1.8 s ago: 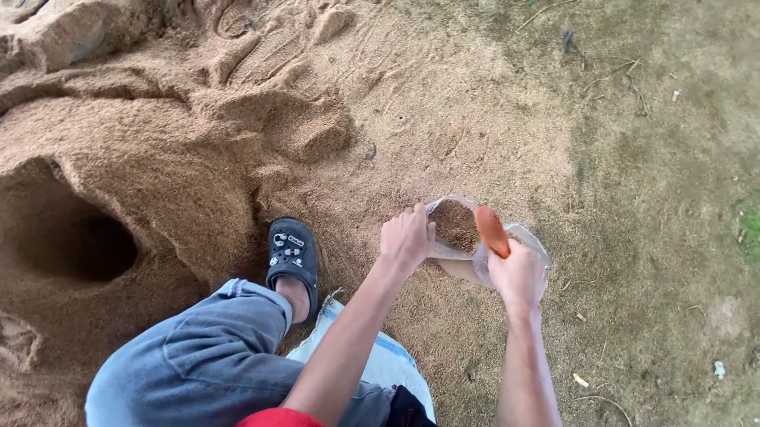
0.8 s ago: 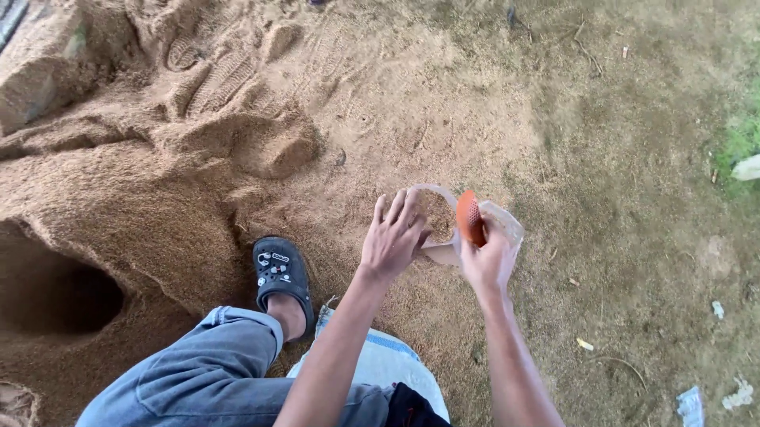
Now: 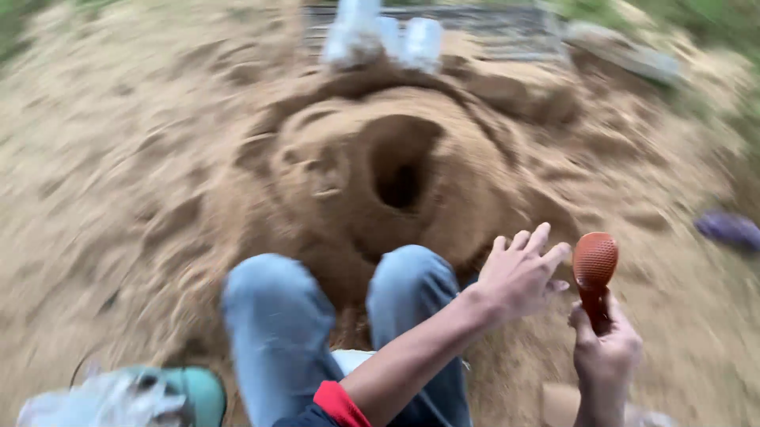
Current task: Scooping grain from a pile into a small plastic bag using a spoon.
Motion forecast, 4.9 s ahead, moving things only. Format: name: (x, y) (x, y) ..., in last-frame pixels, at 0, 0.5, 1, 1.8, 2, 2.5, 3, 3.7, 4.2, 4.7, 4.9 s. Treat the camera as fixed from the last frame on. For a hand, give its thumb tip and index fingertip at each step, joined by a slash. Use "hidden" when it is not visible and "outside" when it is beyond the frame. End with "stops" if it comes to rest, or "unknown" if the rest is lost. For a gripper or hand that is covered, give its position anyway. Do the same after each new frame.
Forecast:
orange plastic spoon: (594, 280) (277, 180) (60, 339) (90, 318) (58, 292) (130, 52) outside (337, 38) (343, 71) (367, 77) (383, 125)
clear plastic bag: hidden outside outside (5, 425) outside outside (286, 16) (310, 67) (303, 78) (255, 30) (252, 20)
left hand: (565, 287)/(565, 248) (241, 232)/(206, 193) (64, 373)/(38, 384) (64, 425)/(79, 416) (69, 365)/(80, 359) (138, 129)/(158, 173) (292, 103)/(289, 80) (340, 108)/(314, 78) (291, 102)/(293, 103) (249, 66)/(256, 41) (247, 65)/(253, 31)
right hand: (578, 309)/(582, 290) (309, 207)/(298, 187) (104, 324)/(103, 320) (125, 309)/(117, 307) (93, 297)/(86, 286) (158, 90)/(163, 85) outside/(351, 33) (345, 64)/(348, 60) (364, 94)/(365, 89) (377, 110)/(376, 109) (388, 153)/(384, 153)

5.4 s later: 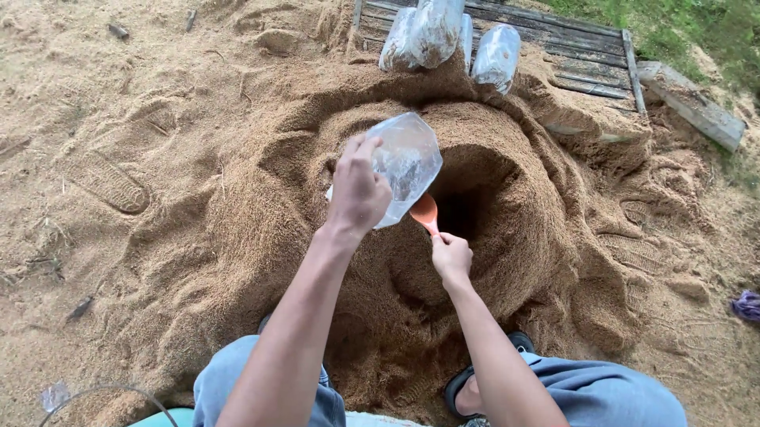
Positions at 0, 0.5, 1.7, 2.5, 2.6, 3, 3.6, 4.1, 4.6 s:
orange plastic spoon: (427, 216) (435, 189) (458, 205) (474, 160) (476, 140) (418, 144) (451, 211) (429, 217) (434, 183)
clear plastic bag: (403, 168) (399, 168) (395, 173) (399, 174) (400, 174) (398, 180) (403, 136) (400, 135) (381, 155)
left hand: (370, 180)/(382, 143) (371, 177)/(380, 140) (369, 172)/(372, 138) (372, 177)/(379, 139) (373, 177)/(379, 138) (377, 169)/(383, 137) (375, 153)/(374, 112) (377, 154)/(380, 111) (363, 164)/(364, 125)
right hand: (436, 237)/(434, 236) (441, 192)/(434, 202) (479, 222)/(475, 222) (494, 171)/(490, 190) (509, 158)/(503, 176) (470, 165)/(465, 166) (477, 223)/(487, 225) (443, 223)/(439, 230) (466, 200)/(460, 209)

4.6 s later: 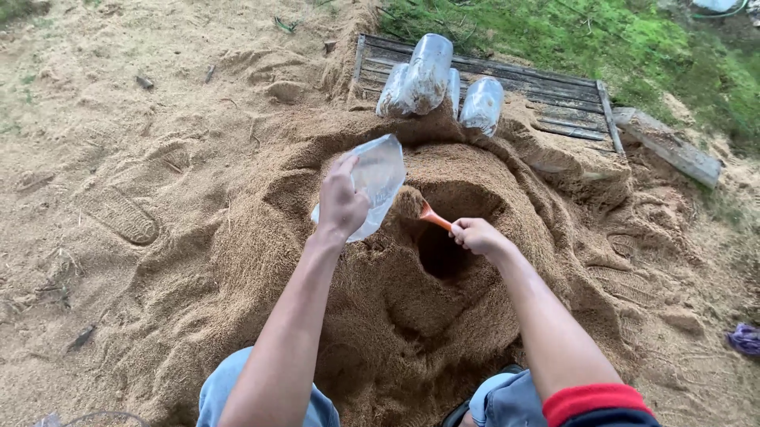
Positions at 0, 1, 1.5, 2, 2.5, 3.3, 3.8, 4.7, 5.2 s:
orange plastic spoon: (425, 212) (444, 160) (431, 242) (423, 242) (449, 196) (450, 138) (429, 239) (436, 195) (453, 158)
clear plastic bag: (374, 185) (377, 208) (383, 189) (385, 187) (380, 191) (388, 190) (385, 187) (380, 192) (395, 196)
left hand: (358, 192)/(359, 159) (370, 206)/(378, 201) (359, 190)/(359, 158) (362, 188)/(362, 157) (358, 189)/(355, 158) (375, 186)/(370, 152) (361, 188)/(357, 155) (360, 189)/(355, 155) (378, 193)/(372, 160)
right hand: (456, 228)/(450, 237) (476, 189)/(473, 189) (448, 251)/(448, 257) (440, 246)/(435, 254) (472, 203)/(473, 221) (485, 173)/(481, 175) (445, 246)/(443, 253) (459, 200)/(459, 216) (479, 177)/(480, 187)

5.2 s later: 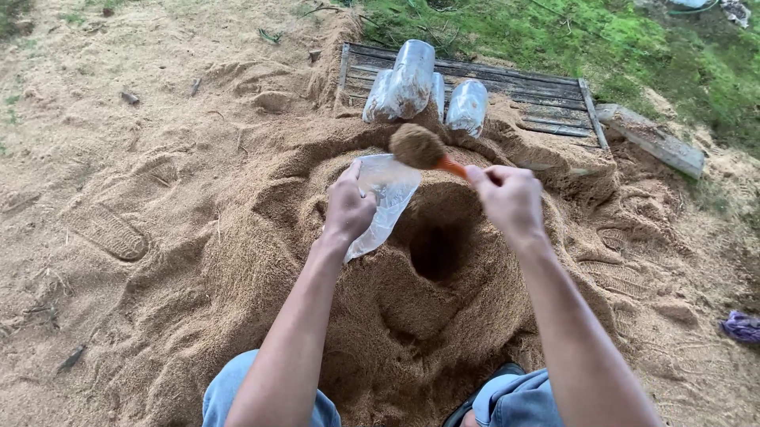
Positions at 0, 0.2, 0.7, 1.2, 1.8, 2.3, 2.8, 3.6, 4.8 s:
orange plastic spoon: (439, 159) (396, 168) (424, 241) (403, 245) (431, 185) (398, 160) (423, 243) (414, 232) (425, 220)
clear plastic bag: (385, 199) (384, 204) (377, 197) (374, 191) (375, 196) (376, 202) (374, 198) (368, 194) (370, 201)
left hand: (367, 197)/(360, 164) (367, 194)/(355, 161) (357, 199)/(347, 164) (353, 195)/(345, 161) (355, 201)/(344, 164) (359, 202)/(347, 165) (355, 202)/(345, 165) (350, 200)/(339, 162) (356, 203)/(345, 166)
right hand: (466, 176)/(467, 187) (441, 182)/(443, 185) (450, 246)/(450, 250) (416, 250)/(414, 255) (447, 192)/(453, 206) (442, 174)/(446, 178) (443, 246)/(443, 251) (431, 237)/(429, 247) (450, 229)/(448, 234)

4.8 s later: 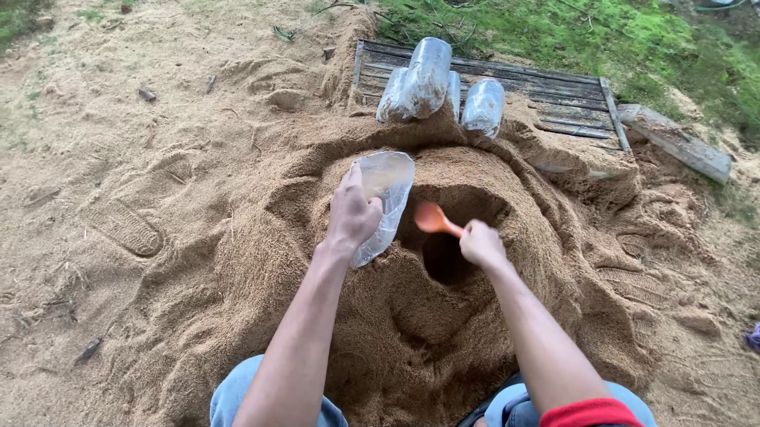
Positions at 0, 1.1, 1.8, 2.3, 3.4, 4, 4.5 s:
orange plastic spoon: (438, 221) (423, 218) (422, 152) (430, 242) (426, 207) (417, 161) (422, 246)
right hand: (464, 230)/(461, 235) (441, 220)/(444, 236) (465, 174)/(468, 175) (453, 248)/(452, 255) (446, 213)/(443, 225) (454, 177)/(457, 183) (445, 253)/(448, 258)

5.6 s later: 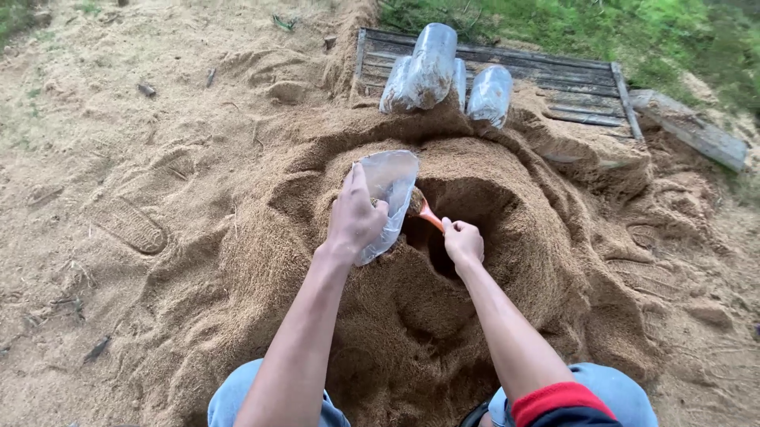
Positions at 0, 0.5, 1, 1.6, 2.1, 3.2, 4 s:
orange plastic spoon: (426, 212) (452, 153) (437, 210) (418, 240) (419, 231) (440, 144) (414, 242)
right hand: (444, 220)/(441, 232) (483, 167)/(483, 185) (461, 221)/(463, 227) (426, 248)/(425, 251) (433, 236)/(430, 247) (472, 177)/(468, 185) (420, 245)/(419, 248)

